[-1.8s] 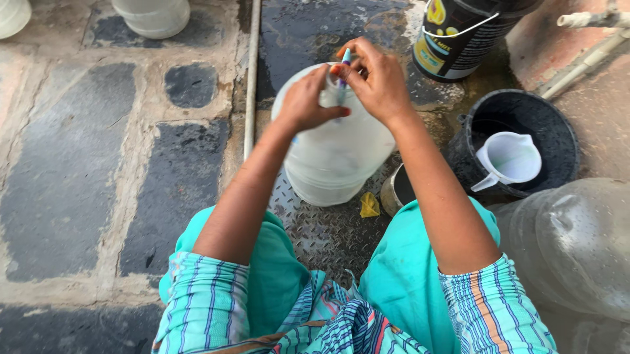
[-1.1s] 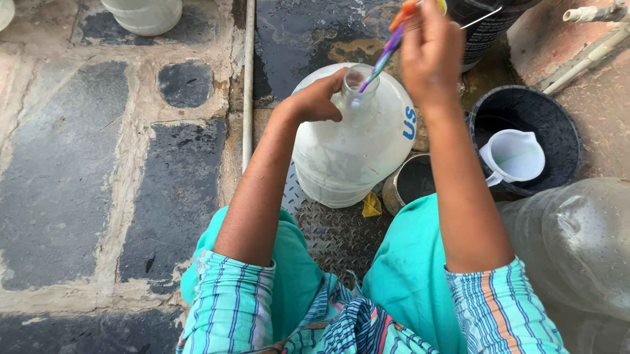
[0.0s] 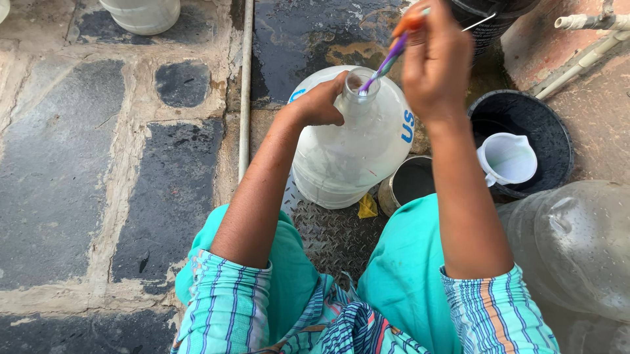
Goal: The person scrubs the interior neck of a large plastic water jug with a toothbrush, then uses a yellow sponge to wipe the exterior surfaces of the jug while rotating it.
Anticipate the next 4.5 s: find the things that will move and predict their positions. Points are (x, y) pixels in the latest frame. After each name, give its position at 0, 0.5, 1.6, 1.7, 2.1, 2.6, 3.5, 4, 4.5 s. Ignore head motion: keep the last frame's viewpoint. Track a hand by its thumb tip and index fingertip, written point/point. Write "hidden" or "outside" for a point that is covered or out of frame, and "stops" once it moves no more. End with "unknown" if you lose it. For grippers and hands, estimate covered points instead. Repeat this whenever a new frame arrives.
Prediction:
purple and teal toothbrush: (391, 55) (381, 61) (382, 63) (373, 70) (384, 65) (368, 110) (369, 76) (362, 97) (350, 92)
left hand: (339, 124)/(358, 83) (340, 124)/(358, 84) (356, 127)/(352, 67) (353, 126)/(348, 67) (345, 132)/(354, 74) (343, 133)/(352, 99) (367, 115)/(349, 65) (340, 142)/(365, 82) (308, 123)/(335, 86)
right hand: (413, 21)/(404, 30) (394, 39)/(389, 36) (391, 39)/(393, 46) (384, 51)/(379, 47) (393, 36)/(393, 49) (361, 84)/(360, 79) (385, 38)/(377, 63) (369, 53)/(364, 75) (366, 52)/(357, 68)

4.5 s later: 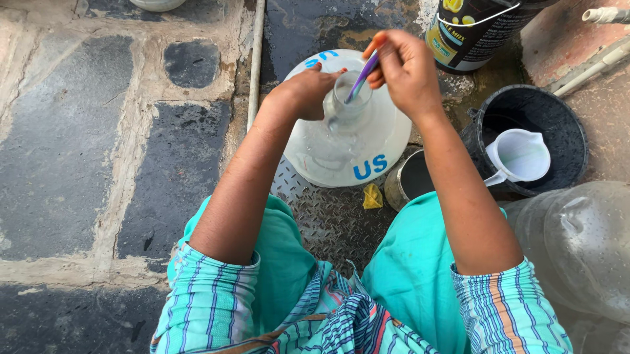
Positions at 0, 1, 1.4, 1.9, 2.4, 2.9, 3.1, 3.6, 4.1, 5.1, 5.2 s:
purple and teal toothbrush: (360, 81) (388, 70) (366, 88) (366, 82) (366, 64) (374, 82) (357, 89) (384, 64) (402, 55) (374, 74) (393, 66)
left hand: (315, 112)/(346, 75) (321, 117)/(342, 85) (327, 123)/(345, 80) (368, 126)/(354, 66) (357, 112)/(360, 60) (344, 118)/(364, 71) (329, 106)/(363, 61) (331, 108)/(361, 71) (336, 114)/(361, 67) stops
right hand: (380, 39)/(369, 56) (413, 32)/(402, 44) (361, 43)/(362, 59) (368, 44)/(369, 54) (383, 45)/(378, 46) (375, 55)/(379, 63) (364, 60)/(364, 65) (410, 43)/(401, 54) (440, 13)/(425, 26) (388, 31)/(382, 45) (429, 27)/(414, 45)

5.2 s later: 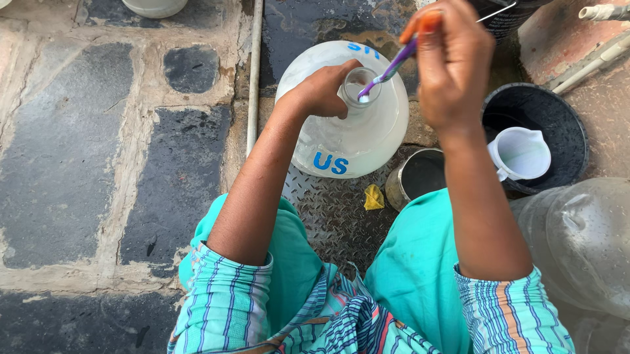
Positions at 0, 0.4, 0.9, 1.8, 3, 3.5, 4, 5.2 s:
large clear water jug with blue US lettering: (343, 112) (344, 112) (343, 113) (345, 113) (347, 113) (346, 108) (358, 117) (346, 113)
purple and teal toothbrush: (393, 67) (365, 89) (361, 90) (394, 75) (378, 74) (375, 70) (374, 90) (368, 83)
left hand: (339, 114)/(360, 71) (340, 116)/(359, 67) (342, 116)/(361, 70) (340, 114)/(363, 75) (350, 119)/(368, 69) (372, 109)/(370, 57) (365, 128)/(375, 63) (340, 124)/(355, 71)
right hand: (428, 28)/(414, 46) (367, 51)/(363, 63) (352, 55)/(357, 72) (413, 47)/(404, 63) (400, 33)/(387, 57) (399, 38)/(386, 55) (375, 57)/(369, 66) (381, 41)/(373, 52)

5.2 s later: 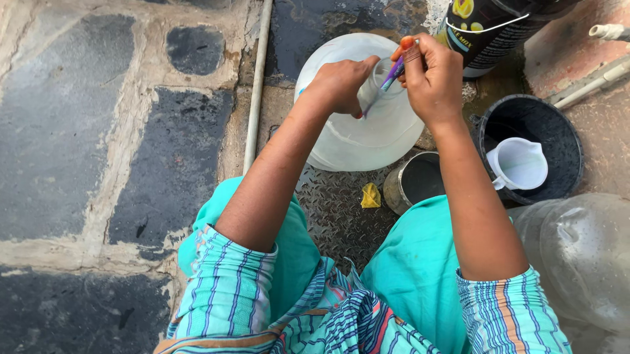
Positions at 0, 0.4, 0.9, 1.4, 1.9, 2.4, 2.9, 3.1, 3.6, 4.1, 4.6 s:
purple and teal toothbrush: (391, 77) (410, 66) (425, 63) (436, 61) (418, 70) (400, 81) (391, 66) (393, 65) (387, 93) (397, 73) (403, 70)
left hand: (352, 117)/(373, 64) (353, 117)/(373, 64) (353, 117)/(375, 59) (355, 119)/(374, 62) (356, 120)/(375, 65) (357, 119)/(375, 62) (379, 114)/(371, 65) (390, 95)/(378, 49) (376, 126)/(386, 67) (388, 116)/(381, 67) (384, 115)/(381, 69)
right hand: (409, 34)/(399, 45) (442, 31)/(427, 46) (459, 30)/(444, 47) (476, 33)/(448, 50) (448, 37)/(428, 57) (411, 49)/(404, 66) (386, 63)/(391, 69) (394, 64)/(396, 62) (392, 66)/(392, 72) (413, 45)/(403, 54) (420, 50)/(411, 60)

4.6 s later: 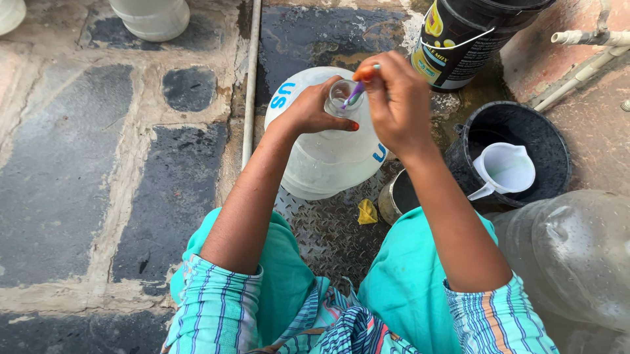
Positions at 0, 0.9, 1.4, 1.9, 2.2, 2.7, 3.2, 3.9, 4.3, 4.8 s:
purple and teal toothbrush: (356, 91) (363, 83) (343, 93) (339, 103) (380, 77) (361, 85) (397, 86) (368, 89) (367, 92) (355, 97)
left hand: (355, 132)/(348, 89) (353, 136)/(349, 97) (347, 130)/(343, 84) (352, 131)/(346, 89) (350, 131)/(347, 91) (349, 132)/(349, 96) (343, 133)/(348, 98) (342, 134)/(353, 96) (341, 136)/(352, 92) (340, 131)/(352, 100)
right hand: (367, 73)/(364, 82) (380, 46)/(370, 62) (351, 63)/(347, 74) (340, 76)/(336, 83) (421, 40)/(399, 51) (381, 54)/(370, 64) (442, 57)/(421, 60) (390, 60)/(383, 72) (384, 62)/(377, 77) (360, 67)/(360, 79)

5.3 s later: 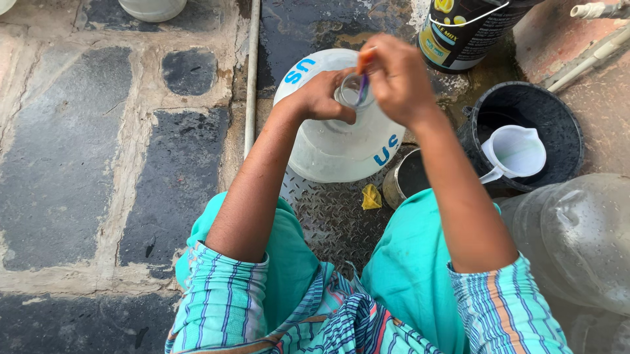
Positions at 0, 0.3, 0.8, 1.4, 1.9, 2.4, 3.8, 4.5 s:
purple and teal toothbrush: (363, 85) (371, 82) (377, 85) (371, 79) (367, 75) (375, 92) (358, 97) (367, 75)
left hand: (347, 122)/(363, 84) (347, 121)/(363, 88) (351, 124)/(366, 91) (356, 125)/(361, 93) (350, 121)/(367, 91) (357, 131)/(378, 85) (352, 126)/(364, 93) (345, 119)/(365, 74)
right hand: (367, 54)/(362, 64) (389, 59)/(379, 69) (386, 55)/(388, 70) (359, 85)/(356, 84) (385, 36)/(372, 59) (379, 50)/(375, 72) (363, 66)/(356, 75) (378, 30)/(370, 52)

